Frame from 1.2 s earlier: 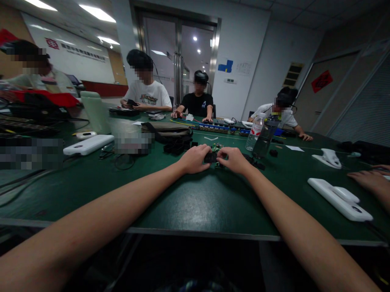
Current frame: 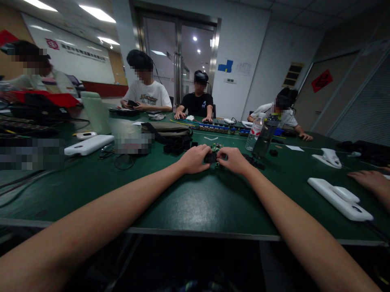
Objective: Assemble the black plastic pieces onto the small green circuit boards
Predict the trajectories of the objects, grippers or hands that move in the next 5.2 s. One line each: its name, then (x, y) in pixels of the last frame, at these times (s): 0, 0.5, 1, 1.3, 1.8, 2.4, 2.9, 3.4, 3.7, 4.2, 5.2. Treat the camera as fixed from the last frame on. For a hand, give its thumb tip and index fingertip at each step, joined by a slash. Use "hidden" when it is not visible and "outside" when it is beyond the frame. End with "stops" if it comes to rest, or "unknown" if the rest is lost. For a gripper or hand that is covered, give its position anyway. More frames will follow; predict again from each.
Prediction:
right hand: (219, 160)/(218, 160) (219, 160)/(217, 157) (218, 162)/(213, 156) (217, 162)/(213, 157) (218, 161)/(213, 158) (218, 161)/(215, 159) (222, 169)/(216, 161) (219, 170)/(215, 163) (218, 170)/(215, 163) (217, 169)/(215, 163) (215, 170)/(213, 164)

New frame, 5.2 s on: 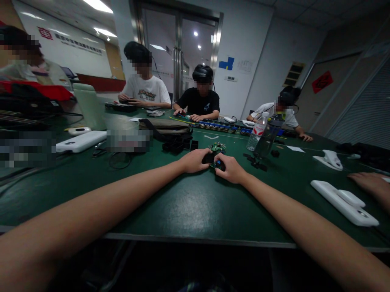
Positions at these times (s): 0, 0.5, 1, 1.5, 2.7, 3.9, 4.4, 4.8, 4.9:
flat glossy black plastic cover: hidden hidden hidden hidden (225, 158) (215, 159) stops
right hand: (215, 170)/(214, 164) (217, 171)/(216, 165) (217, 172)/(216, 162) (227, 166)/(223, 161) (225, 158)/(222, 157) (215, 165)/(214, 156) (216, 167)/(215, 159) stops

